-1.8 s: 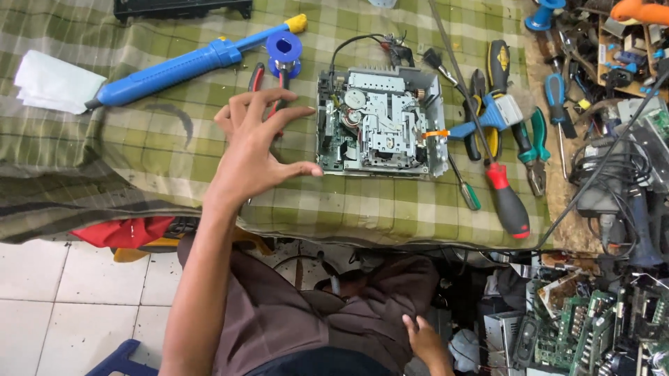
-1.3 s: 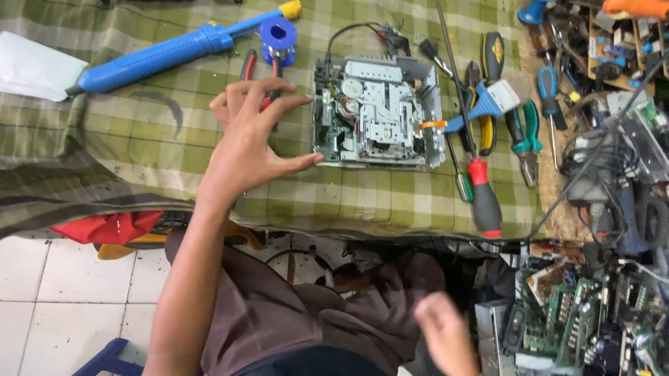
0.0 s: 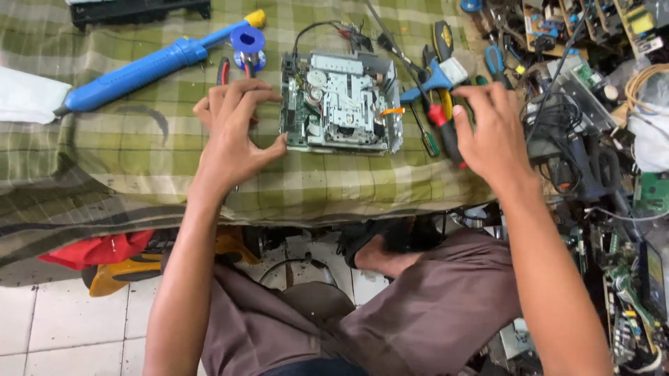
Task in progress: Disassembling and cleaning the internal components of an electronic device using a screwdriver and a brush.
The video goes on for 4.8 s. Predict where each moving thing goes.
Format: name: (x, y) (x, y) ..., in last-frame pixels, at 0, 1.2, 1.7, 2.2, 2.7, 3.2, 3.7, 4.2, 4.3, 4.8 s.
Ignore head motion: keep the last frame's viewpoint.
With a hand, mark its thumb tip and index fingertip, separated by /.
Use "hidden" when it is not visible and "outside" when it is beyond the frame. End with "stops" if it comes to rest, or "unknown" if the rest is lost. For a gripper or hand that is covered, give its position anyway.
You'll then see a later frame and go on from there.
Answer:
blue-handled brush: (436, 79) (415, 48) (416, 46) (465, 34) (477, 58) (474, 50) (480, 53) (469, 57) stops
left hand: (288, 142)/(280, 103) (354, 58)/(354, 25) (352, 54)/(350, 31) (377, 97)/(379, 86) (385, 103)/(380, 98) (384, 114)/(384, 110) (381, 116)/(377, 114) (376, 116)/(367, 112) (375, 114)/(366, 113) (378, 119)/(368, 112)
right hand: (454, 110)/(461, 98) (391, 54)/(398, 58) (386, 53)/(392, 57) (448, 32)/(455, 33) (468, 57)/(479, 51) (463, 51)/(470, 47) (463, 56)/(468, 55) (459, 61)/(465, 58) stops

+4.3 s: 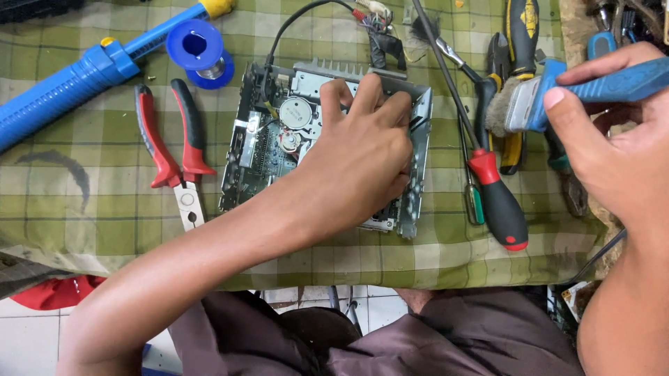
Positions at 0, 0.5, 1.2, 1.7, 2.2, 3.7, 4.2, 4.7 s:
blue-handled brush: (577, 92) (570, 90) (588, 83) (384, 94) (507, 78) (479, 36) stops
opened car stereo chassis: (328, 150) (326, 149) (332, 165) (308, 153) (308, 148) (314, 166) (315, 159) (316, 160)
small green-handled screwdriver: (469, 180) (469, 180) (469, 180) (469, 180) (469, 180) (370, 116) (380, 119) (380, 123)
left hand: (389, 173)/(374, 175) (393, 180)/(376, 175) (399, 138)/(392, 104) (305, 112)/(315, 54) (306, 116)/(311, 57) (322, 104)/(339, 64) (329, 105)/(330, 58) (328, 105)/(332, 61)
right hand: (552, 89)/(566, 84) (549, 86)/(566, 82) (582, 80)/(600, 63) (383, 106)/(398, 101) (557, 60)/(535, 35) (390, 129)/(363, 117) (392, 119)/(374, 117) (400, 109)/(382, 112)

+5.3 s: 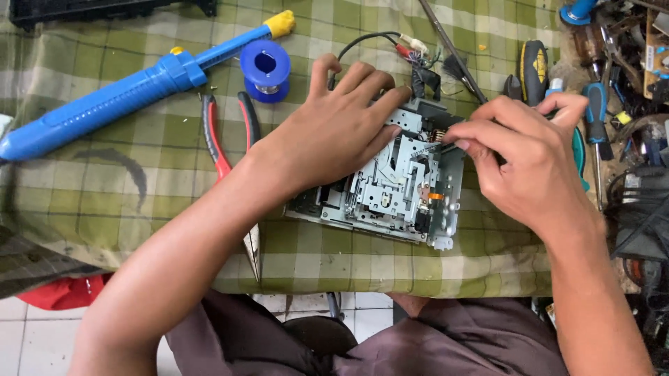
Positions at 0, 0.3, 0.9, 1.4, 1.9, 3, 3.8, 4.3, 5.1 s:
small green-handled screwdriver: (445, 144) (435, 148) (442, 146) (420, 161) (426, 147) (450, 153) (431, 200) (430, 200) (412, 198)
left hand: (399, 129)/(401, 90) (400, 128)/(404, 88) (402, 128)/(406, 89) (400, 129)/(403, 90) (399, 126)/(403, 88) (403, 130)/(404, 93) (408, 154)/(404, 92) (406, 151)/(404, 91) (407, 161)/(407, 85)
right hand: (457, 135)/(441, 138) (460, 135)/(446, 139) (456, 138)/(437, 143) (447, 139)/(428, 147) (450, 138)/(431, 140) (466, 144)/(452, 147) (444, 194)/(430, 195) (449, 198)/(436, 202) (432, 193)/(415, 196)

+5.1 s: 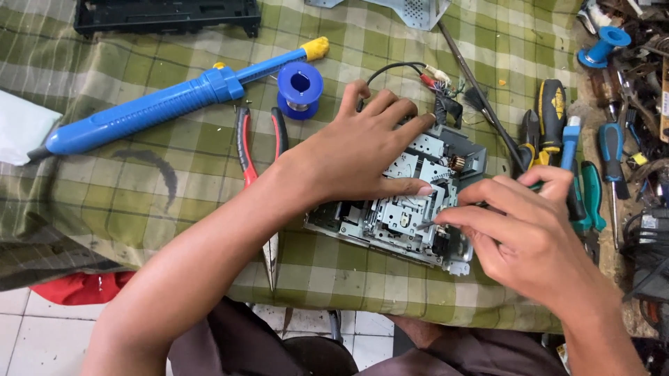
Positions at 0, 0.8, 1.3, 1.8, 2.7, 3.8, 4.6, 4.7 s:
small green-handled screwdriver: (437, 221) (444, 206) (451, 192) (438, 201) (426, 192) (423, 190) (448, 230) (449, 243)
left hand: (430, 185)/(432, 114) (429, 192)/(432, 115) (428, 190)/(432, 115) (423, 189)/(432, 115) (417, 177)/(415, 107) (413, 170)/(413, 106) (191, 351)/(157, 347) (190, 358)/(167, 365)
right hand: (454, 218)/(437, 220) (470, 197)/(447, 208) (465, 197)/(440, 206) (445, 195)/(425, 211) (439, 197)/(415, 206) (442, 186)/(423, 193) (451, 238)/(448, 226) (449, 248)/(448, 235)

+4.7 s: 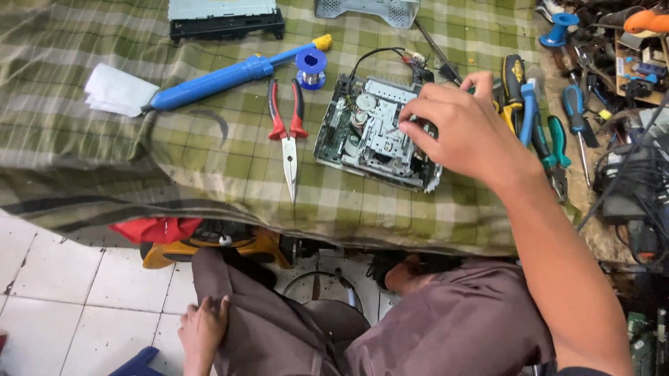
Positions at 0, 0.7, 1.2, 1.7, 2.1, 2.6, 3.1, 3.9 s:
opened car stereo chassis: (380, 134) (380, 134) (397, 129) (406, 119) (401, 115) (395, 116) (393, 112) (392, 131)
small green-handled screwdriver: (401, 127) (456, 115) (465, 104) (459, 79) (454, 73) (398, 61) (405, 74) (407, 89)
left hand: (227, 298)/(208, 307) (166, 305)/(162, 304) (360, 172)/(339, 159) (389, 91)/(370, 67) (366, 73)/(362, 63) (366, 50)/(363, 47) (388, 56)/(375, 56) (392, 82)/(378, 66)
right hand: (400, 128)/(402, 125) (433, 122)/(476, 131) (460, 117)/(469, 130) (457, 97)/(460, 101) (442, 94)/(472, 102) (387, 72)/(400, 71) (395, 78)/(406, 79) (398, 95)/(410, 93)

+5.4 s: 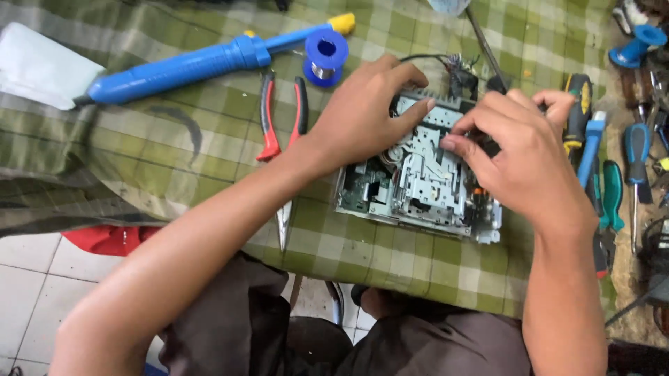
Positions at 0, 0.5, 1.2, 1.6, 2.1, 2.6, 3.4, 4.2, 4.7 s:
opened car stereo chassis: (420, 169) (414, 170) (412, 163) (407, 161) (407, 161) (406, 161) (425, 166) (421, 172) (412, 170)
small green-handled screwdriver: (456, 137) (428, 135) (429, 134) (413, 138) (411, 136) (414, 134) (520, 127) (457, 139) (430, 158)
left hand: (434, 105)/(424, 83) (409, 85)/(406, 62) (395, 82)/(387, 50) (399, 95)/(383, 70) (398, 99)/(383, 68) (398, 97)/(383, 68) (406, 103)/(405, 60) (389, 168)/(388, 99) (383, 171)/(384, 100)
right hand: (444, 136)/(461, 142) (437, 136)/(429, 137) (434, 136)/(439, 125) (416, 134)/(420, 133) (413, 129)/(418, 135) (413, 128)/(418, 134) (478, 155)/(510, 130) (453, 147)/(450, 124) (427, 173)/(431, 161)

